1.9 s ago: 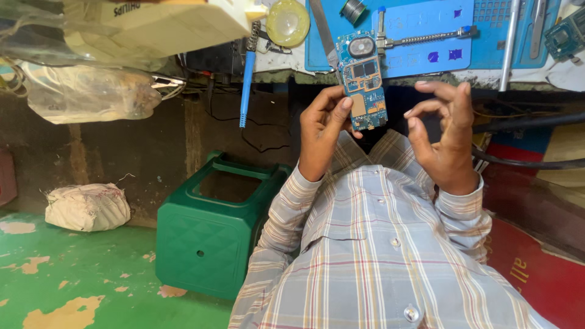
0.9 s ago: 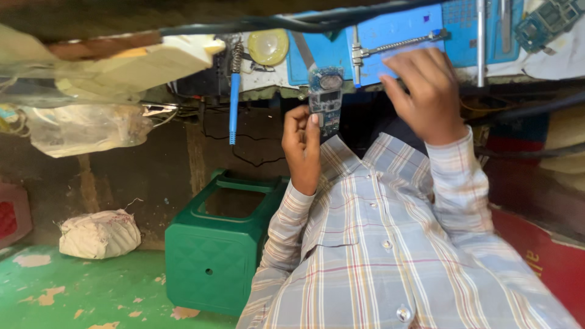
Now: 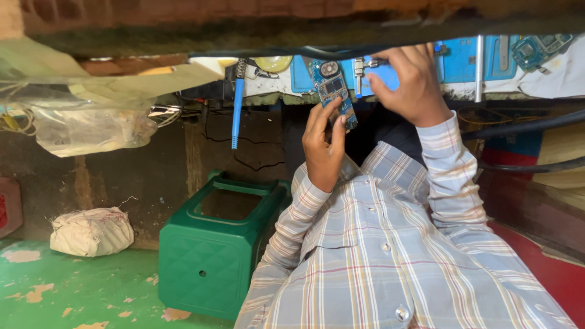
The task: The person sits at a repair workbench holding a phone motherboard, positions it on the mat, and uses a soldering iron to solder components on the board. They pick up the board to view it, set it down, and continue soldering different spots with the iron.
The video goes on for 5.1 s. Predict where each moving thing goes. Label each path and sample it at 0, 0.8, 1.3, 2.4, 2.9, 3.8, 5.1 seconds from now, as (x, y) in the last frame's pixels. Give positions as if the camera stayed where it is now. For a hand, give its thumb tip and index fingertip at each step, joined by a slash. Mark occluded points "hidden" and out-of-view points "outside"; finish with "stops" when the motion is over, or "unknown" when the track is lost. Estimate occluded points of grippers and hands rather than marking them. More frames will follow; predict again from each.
blue phone motherboard: (334, 91) (327, 95) (337, 93) (341, 91) (357, 85) (375, 77) (389, 72)
blue circuit board holder with metal spring clamp: (388, 69) (395, 67) (398, 59) (400, 56) (399, 53) (399, 63) (404, 61)
left hand: (342, 118)/(340, 99) (335, 120)/(333, 102) (344, 120)/(341, 101) (349, 118)/(347, 99) (366, 112)/(353, 92) (370, 108)/(358, 77) (382, 87)/(371, 91)
right hand: (366, 78)/(378, 55) (354, 108)/(379, 36) (359, 110)/(364, 28) (369, 78)/(374, 51) (380, 65)/(381, 61) (381, 125)/(381, 43) (393, 104)/(386, 30)

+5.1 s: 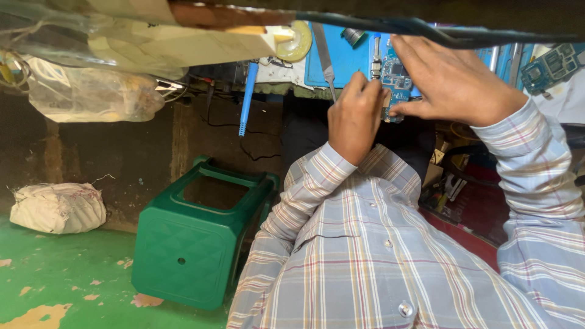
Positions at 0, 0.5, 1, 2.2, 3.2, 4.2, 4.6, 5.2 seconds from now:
blue phone motherboard: (396, 78) (398, 80) (396, 78) (402, 78) (404, 83) (404, 91) (412, 105) (429, 95)
blue circuit board holder with metal spring clamp: (411, 69) (411, 69) (411, 69) (411, 69) (415, 70) (414, 97) hidden hidden
left hand: (388, 91)/(376, 94) (389, 133)/(388, 120) (388, 110)/(394, 110) (385, 106)/(390, 105) (371, 95)/(367, 73) (358, 92)/(355, 90) (371, 85)/(373, 59) (369, 81)/(376, 49)
right hand: (395, 110)/(399, 35) (395, 117)/(394, 41) (392, 93)/(392, 35) (392, 86)/(394, 33) (405, 111)/(405, 103) (392, 113)/(392, 102) (398, 108)/(395, 103) (405, 71)/(419, 38)

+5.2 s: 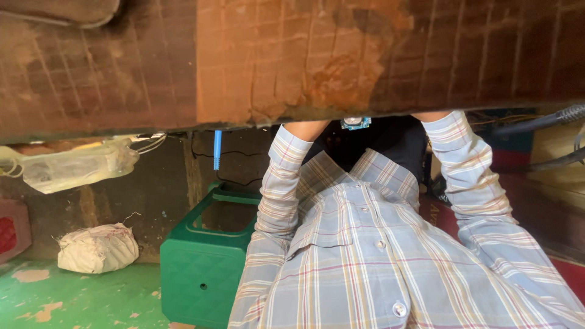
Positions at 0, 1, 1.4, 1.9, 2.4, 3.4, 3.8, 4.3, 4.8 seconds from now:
blue phone motherboard: (356, 122) (356, 122) (356, 122) (356, 122) (345, 99) (345, 120) stops
blue circuit board holder with metal spring clamp: hidden hidden (384, 87) (381, 79) (384, 73) (386, 73) (386, 73) hidden hidden
left hand: (349, 88)/(350, 57) (345, 86)/(351, 61) (342, 75)/(341, 60) (341, 69)/(344, 56) (336, 63)/(335, 52) (348, 130)/(331, 71) (335, 111)/(335, 73) (347, 110)/(343, 84) (348, 113)/(342, 78)
right hand: (383, 71)/(389, 39) (387, 64)/(388, 34) (372, 77)/(374, 52) (394, 74)/(400, 74) (369, 113)/(365, 105) (413, 65)/(420, 65) (411, 70)/(419, 61) (417, 64)/(426, 26) (447, 62)/(464, 20)

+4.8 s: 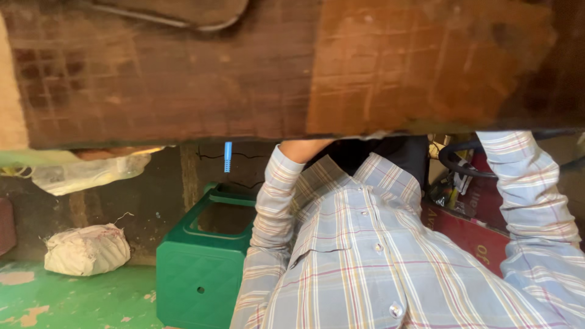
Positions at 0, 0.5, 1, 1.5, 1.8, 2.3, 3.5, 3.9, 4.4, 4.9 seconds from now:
left hand: (352, 117)/(347, 82) (342, 126)/(342, 92) (338, 122)/(328, 85) (345, 129)/(343, 97) (348, 137)/(342, 96) (339, 119)/(340, 92) (343, 130)/(320, 120) (341, 138)/(307, 141) (351, 148)/(332, 134) (366, 142)/(338, 90)
right hand: (451, 70)/(469, 30) (426, 66)/(435, 29) (421, 75)/(428, 41) (406, 80)/(408, 48) (400, 79)/(397, 59) (400, 81)/(398, 56) (399, 76)/(408, 46) (398, 78)/(406, 43) (408, 75)/(415, 45) (404, 101)/(416, 94)

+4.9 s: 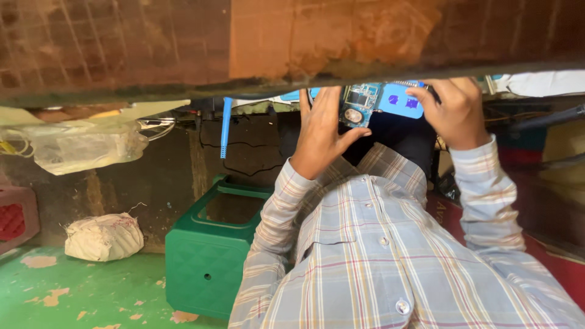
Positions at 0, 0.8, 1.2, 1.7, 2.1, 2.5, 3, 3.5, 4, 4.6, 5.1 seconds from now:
blue phone motherboard: (362, 96) (358, 94) (357, 97) (357, 98) (357, 98) (362, 96) (364, 92) (357, 86) (361, 84) (358, 89) (363, 111)
blue circuit board holder with metal spring clamp: (395, 94) (398, 84) (396, 87) (397, 86) (396, 85) (396, 85) (394, 77) (386, 58) stops
left hand: (370, 131)/(342, 78) (346, 119)/(348, 103) (347, 108)/(343, 102) (356, 144)/(344, 87) (353, 133)/(346, 85) (360, 138)/(344, 85) (364, 132)/(344, 85) (368, 119)/(345, 86) (374, 124)/(340, 83) (372, 124)/(341, 83) (353, 109)/(331, 66)
right hand: (412, 89)/(424, 82) (376, 70)/(382, 50) (371, 71)/(382, 59) (369, 70)/(377, 54) (373, 72)/(380, 54) (373, 71)/(387, 60) (373, 61)/(384, 59) (355, 55)/(362, 39) (357, 56)/(355, 40) (374, 53)/(370, 38) (422, 54)/(424, 39)

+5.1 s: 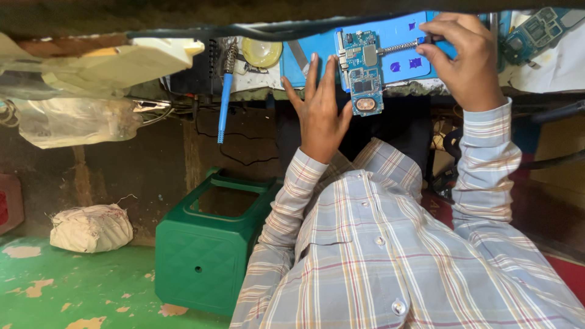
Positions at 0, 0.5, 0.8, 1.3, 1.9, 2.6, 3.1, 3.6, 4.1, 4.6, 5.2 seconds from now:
blue circuit board holder with metal spring clamp: (386, 50) (399, 79) (396, 82) (391, 85) (385, 90) hidden hidden hidden hidden hidden hidden
left hand: (351, 103)/(331, 58) (350, 103)/(339, 76) (338, 110)/(341, 88) (344, 103)/(339, 89) (347, 100)/(329, 103) (375, 64)/(388, 28) (307, 70)/(291, 36) (361, 126)/(347, 87) (352, 101)/(342, 82) (345, 115)/(343, 88) (325, 137)/(317, 108)
right hand: (423, 49)/(426, 33) (435, 45)/(434, 18) (470, 47)/(480, 16) (413, 43)/(422, 7) (399, 50)/(415, 18) (413, 67)/(427, 47) (419, 70)/(436, 41) (442, 49)/(458, 7) (452, 28)/outside (483, 28)/outside (463, 61)/(489, 21)

